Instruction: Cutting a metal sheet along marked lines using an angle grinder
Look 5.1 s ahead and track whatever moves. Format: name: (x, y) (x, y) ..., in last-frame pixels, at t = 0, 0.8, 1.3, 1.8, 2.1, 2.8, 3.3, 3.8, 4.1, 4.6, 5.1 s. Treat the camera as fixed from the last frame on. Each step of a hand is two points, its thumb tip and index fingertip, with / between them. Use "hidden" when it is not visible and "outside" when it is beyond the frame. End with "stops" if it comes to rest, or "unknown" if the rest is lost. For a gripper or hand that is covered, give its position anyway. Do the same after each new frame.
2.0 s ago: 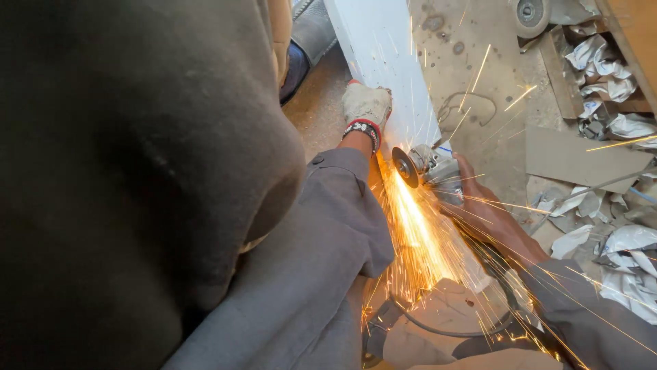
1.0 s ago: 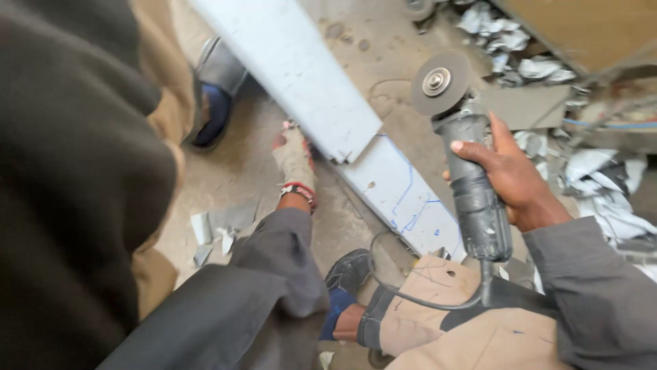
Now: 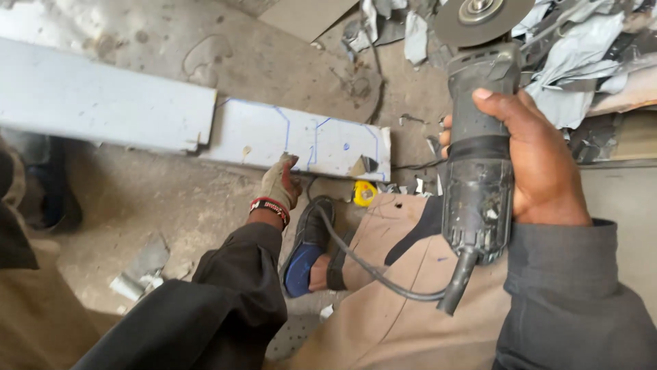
grey corded angle grinder: (480, 128) (649, 124) (550, 78) (334, 181) (309, 184) (300, 180) stops
short metal sheet with blue markings: (293, 141) outside outside (214, 65) (228, 66) (240, 70) (241, 69) (236, 66) (237, 68) (246, 75) (246, 74)
left hand: (287, 158)/(291, 157) outside outside (223, 104)/(223, 92) (228, 104)/(225, 97) (218, 93)/(228, 99) (217, 93)/(230, 100) (228, 100)/(226, 90) (232, 103)/(231, 90) (245, 116)/(240, 103) (255, 119)/(241, 109)
right hand: (487, 97)/(476, 82) outside (614, 19)/(542, 5) (311, 151)/(340, 128) (280, 178)/(313, 131) (275, 184)/(301, 131) (273, 182)/(299, 132) (287, 188)/(304, 133) (288, 191)/(305, 134) (277, 183)/(303, 136) (280, 187)/(302, 139)

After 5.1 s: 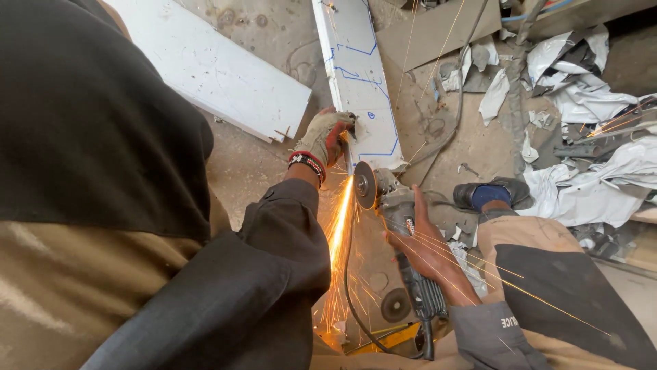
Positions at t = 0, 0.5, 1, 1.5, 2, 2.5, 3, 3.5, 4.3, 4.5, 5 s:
short metal sheet with blue markings: (356, 82) (358, 81) (359, 80) (359, 79) (359, 80) (356, 88) (363, 90) stops
left hand: (346, 128)/(334, 112) (342, 130)/(338, 113) (345, 130)/(339, 113) (349, 128)/(339, 109) (358, 130)/(345, 112) (346, 139)/(337, 119) (344, 141)/(329, 118) (356, 135)/(341, 116) (356, 137)/(339, 118) (355, 140)/(339, 121) (352, 127)/(338, 119)
right hand: (386, 228)/(414, 183) (380, 229)/(413, 182) (378, 230)/(411, 183) (380, 230)/(411, 187) (374, 234)/(408, 188) (392, 227)/(429, 186) (387, 231)/(416, 191) (385, 235)/(412, 194) (379, 234)/(409, 194) (376, 230)/(404, 202) (379, 233)/(408, 191)

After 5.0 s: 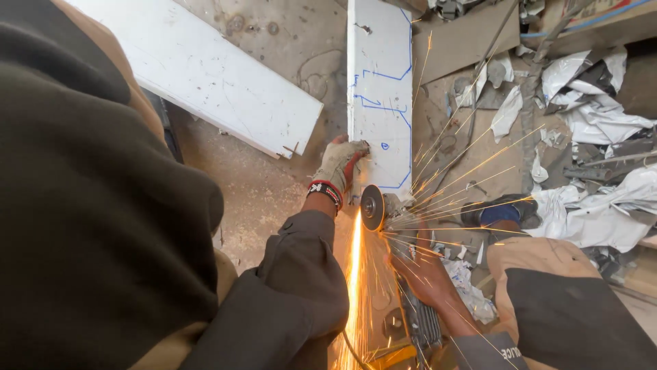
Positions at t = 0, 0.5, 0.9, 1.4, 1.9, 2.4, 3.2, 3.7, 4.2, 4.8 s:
short metal sheet with blue markings: (381, 106) (380, 102) (381, 104) (381, 104) (380, 91) (372, 106) (376, 97) (374, 100) (377, 102) (379, 105)
right hand: (390, 259)/(420, 216) (388, 260)/(421, 214) (386, 254)/(414, 208) (386, 248)/(414, 209) (388, 267)/(416, 219) (401, 262)/(431, 215) (381, 252)/(413, 210) (382, 249)/(414, 208) stops

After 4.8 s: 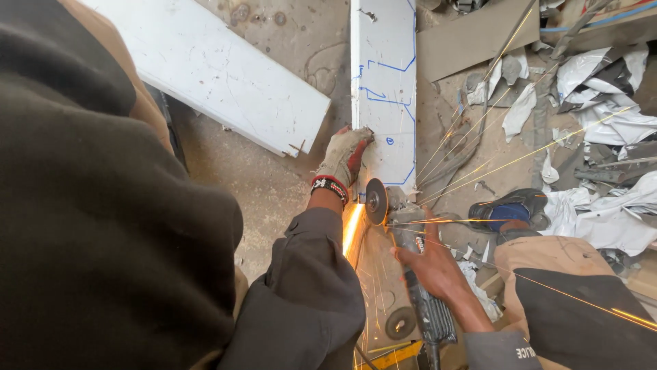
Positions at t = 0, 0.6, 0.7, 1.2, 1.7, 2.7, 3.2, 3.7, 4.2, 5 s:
grey corded angle grinder: (413, 247) (412, 243) (410, 245) (410, 244) (429, 244) (504, 230) (490, 251) (461, 238) (469, 234) (442, 234)
short metal sheet with blue markings: (384, 100) (386, 94) (384, 96) (385, 98) (376, 104) (387, 127) (385, 119) (384, 111) (370, 86) (390, 125)
left hand: (374, 142)/(362, 127) (375, 139)/(363, 128) (376, 139)/(363, 127) (374, 141)/(368, 131) (358, 143)/(350, 132) (375, 165)/(355, 163) (378, 87)/(351, 71) (399, 53)/(380, 47) (361, 53)/(348, 42) (358, 134)/(360, 126)
right hand: (393, 244)/(425, 204) (391, 246)/(423, 206) (390, 245)/(423, 206) (389, 245)/(423, 205) (408, 235)/(443, 198) (504, 215)/(531, 189) (494, 230)/(512, 199) (458, 224)/(478, 193) (463, 221)/(486, 183) (426, 225)/(463, 196)

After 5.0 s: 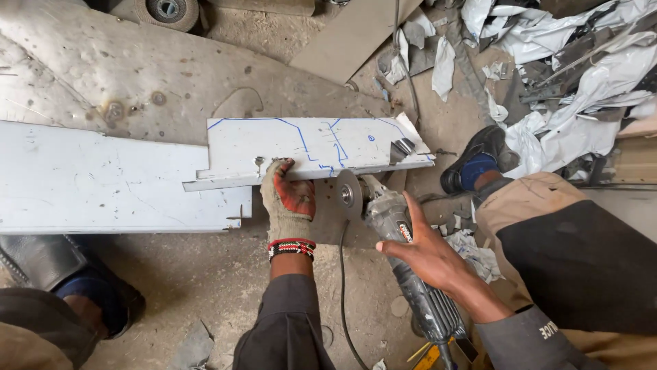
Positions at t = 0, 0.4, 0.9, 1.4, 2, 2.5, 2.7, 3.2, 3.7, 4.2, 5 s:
short metal sheet with blue markings: (313, 149) (311, 145) (319, 149) (317, 147) (319, 147) (320, 147) (321, 147) (326, 151) (328, 150) (332, 150) (325, 159)
left hand: (288, 172)/(285, 164) (297, 172)/(289, 155) (286, 153)/(286, 160) (304, 167)/(287, 150) (288, 160)/(293, 151) (304, 158)/(281, 155) (295, 154)/(289, 155) (292, 159)/(286, 170) (288, 158)/(285, 166) (298, 155)/(289, 153) (296, 164)/(297, 168)

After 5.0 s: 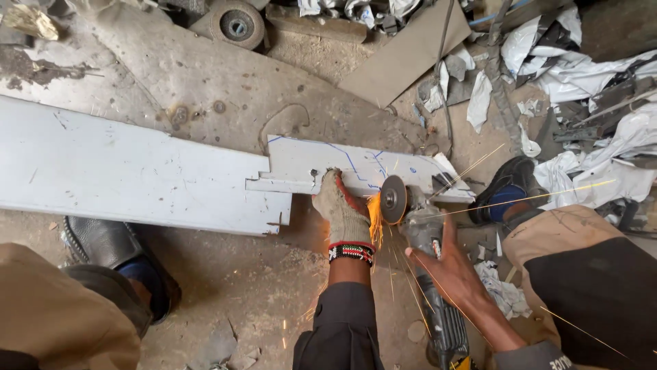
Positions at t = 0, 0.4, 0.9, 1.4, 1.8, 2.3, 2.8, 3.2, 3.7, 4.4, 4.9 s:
grey corded angle grinder: (428, 249) (425, 249) (422, 251) (436, 246) (439, 244) (445, 244) (421, 252) (415, 249) (410, 250) stops
short metal sheet with blue markings: (359, 170) (360, 163) (361, 162) (354, 162) (344, 158) (327, 132) (336, 134) (349, 139) (352, 156) stops
left hand: (332, 170)/(331, 175) (341, 170)/(334, 166) (340, 169)/(334, 165) (327, 165)/(322, 169) (343, 187)/(319, 163) (301, 126)/(286, 125) (327, 122)/(321, 114) (334, 123)/(328, 113) (352, 130)/(336, 113) (349, 127)/(341, 117) (349, 124)/(338, 113)
right hand: (410, 253)/(446, 210) (411, 254)/(441, 214) (408, 255)/(442, 216) (421, 247)/(457, 205) (418, 241)/(454, 206) (421, 241)/(455, 200) (409, 257)/(427, 200) (392, 258)/(409, 192) (386, 252)/(410, 195) stops

